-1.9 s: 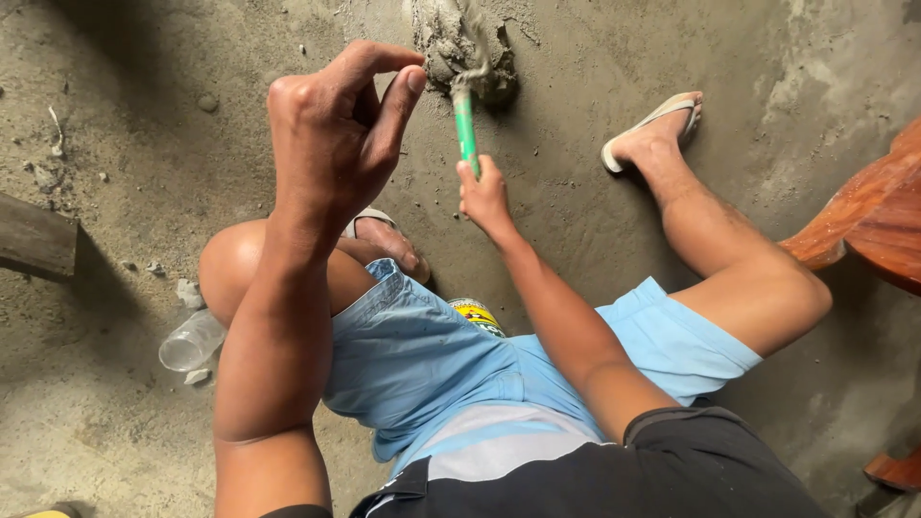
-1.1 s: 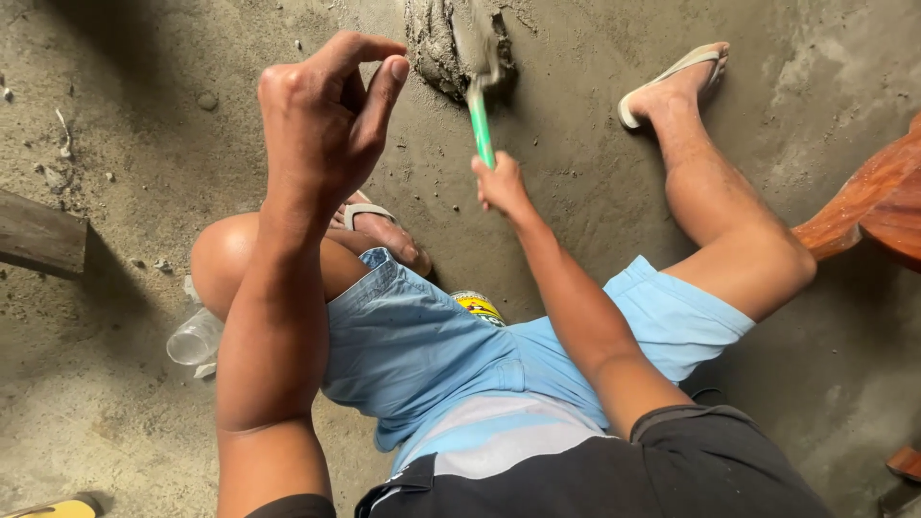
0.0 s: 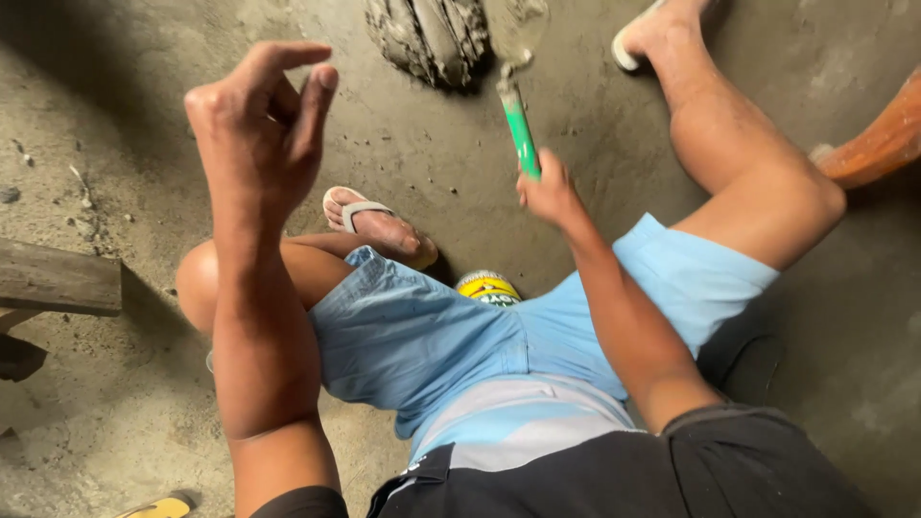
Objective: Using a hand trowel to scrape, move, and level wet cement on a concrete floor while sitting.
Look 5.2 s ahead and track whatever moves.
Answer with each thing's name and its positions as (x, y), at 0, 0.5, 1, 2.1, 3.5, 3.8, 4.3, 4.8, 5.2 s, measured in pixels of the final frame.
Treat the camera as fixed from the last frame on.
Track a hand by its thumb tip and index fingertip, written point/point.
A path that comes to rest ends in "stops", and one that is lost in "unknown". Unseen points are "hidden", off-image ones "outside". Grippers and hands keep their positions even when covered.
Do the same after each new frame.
green-handled hand trowel: (509, 91) (532, 104) (510, 41) (531, 34) (536, 78) (544, 80) (558, 77) (567, 70) (489, 103)
left hand: (329, 68)/(327, 55) (330, 70)/(323, 64) (342, 76)/(337, 64) (347, 72)/(352, 63) (361, 87)/(356, 73) (362, 90)/(356, 74) (361, 95)/(357, 79) (367, 98)/(363, 88) (372, 98)/(366, 85)
right hand: (524, 180)/(526, 175) (537, 139)/(531, 168) (518, 103)/(510, 133) (531, 114)/(541, 98) (540, 148)/(547, 140) (539, 149)/(548, 143) (545, 149)/(553, 142) (550, 145)/(555, 143) (489, 174)/(498, 169)

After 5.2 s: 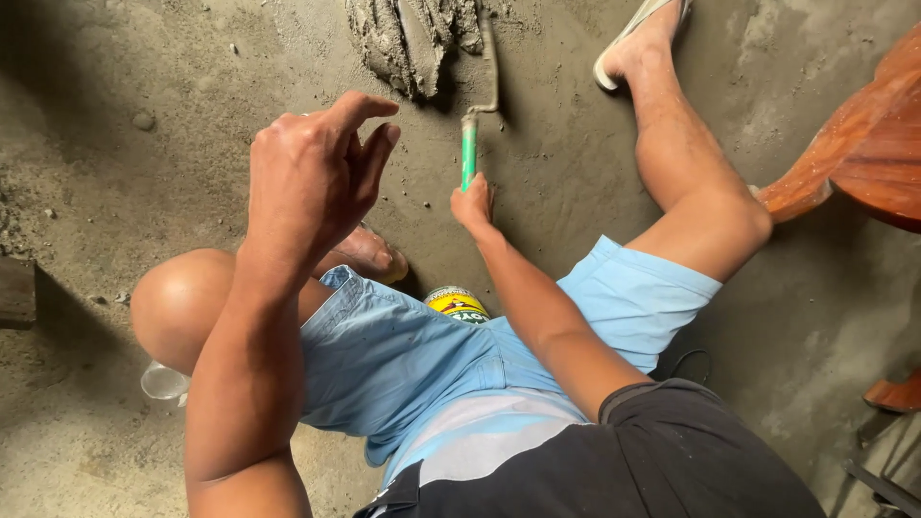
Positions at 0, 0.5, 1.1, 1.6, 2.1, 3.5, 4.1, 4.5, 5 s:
green-handled hand trowel: (471, 121) (474, 92) (483, 133) (470, 151) (476, 155) (489, 137) (501, 122) (522, 79) (511, 107)
left hand: (390, 126)/(386, 113) (389, 123)/(384, 115) (389, 126)/(387, 117) (402, 139)/(399, 129) (437, 153)/(439, 146) (733, 207)/(707, 168) (706, 248)/(683, 241) (594, 314)/(573, 299) (537, 302)/(527, 293)
right hand: (466, 190)/(474, 185) (481, 166)/(486, 157) (471, 200)/(479, 195) (461, 213)/(472, 205) (456, 219)/(462, 216) (466, 181)/(465, 195) (493, 152)/(477, 166) (500, 128)/(507, 134) (518, 141)/(533, 148)

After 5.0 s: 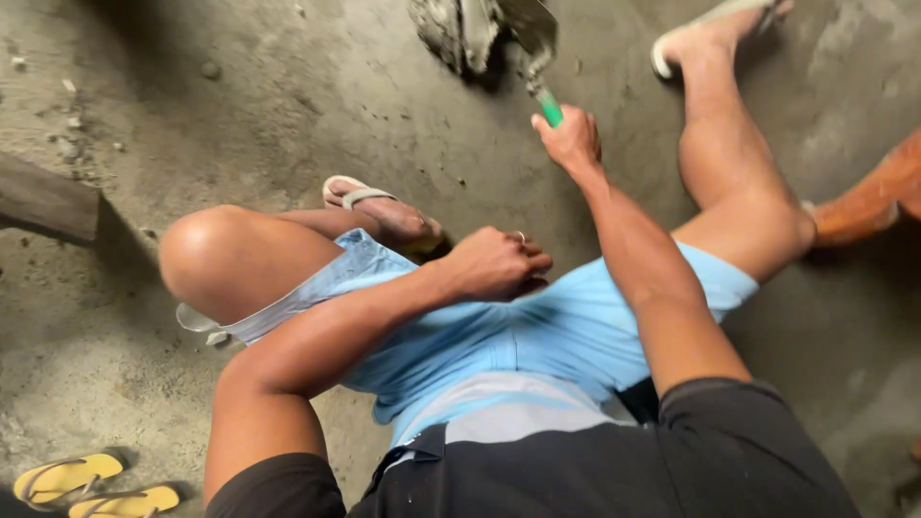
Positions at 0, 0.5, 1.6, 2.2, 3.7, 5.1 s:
green-handled hand trowel: (538, 88) (510, 105) (501, 117) (504, 79) (437, 95) (417, 45)
left hand: (539, 282)/(531, 272) (534, 267)/(526, 255) (535, 270)/(521, 262) (522, 259)/(518, 261) (509, 269)/(502, 267) (506, 288)/(497, 294)
right hand: (541, 124)/(556, 133) (548, 126)/(548, 129) (523, 141)/(531, 140) (497, 98)/(519, 125) (443, 123)/(456, 131) (425, 71)/(416, 89)

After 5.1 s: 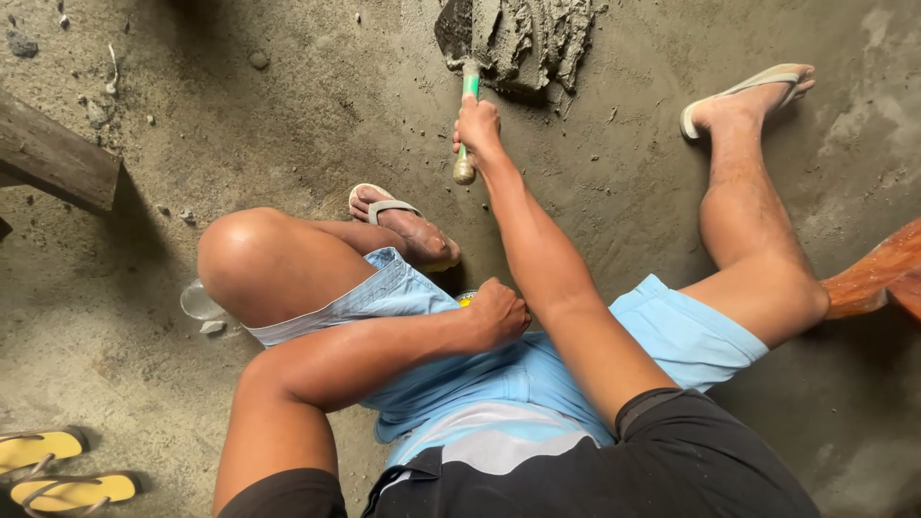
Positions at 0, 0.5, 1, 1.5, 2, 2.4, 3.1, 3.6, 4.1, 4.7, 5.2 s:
green-handled hand trowel: (471, 72) (441, 86) (443, 53) (548, 88) (505, 114) (492, 157) (474, 116) (486, 109) (460, 84) (451, 70) (536, 87)
right hand: (474, 97)/(461, 113) (438, 119)/(434, 135) (434, 85)/(440, 98) (551, 115)/(523, 134) (512, 139)/(523, 152) (504, 180)/(514, 191) (485, 139)/(485, 160) (495, 133)/(482, 151) (460, 119)/(453, 129) (445, 101)/(443, 111) (547, 116)/(527, 126)

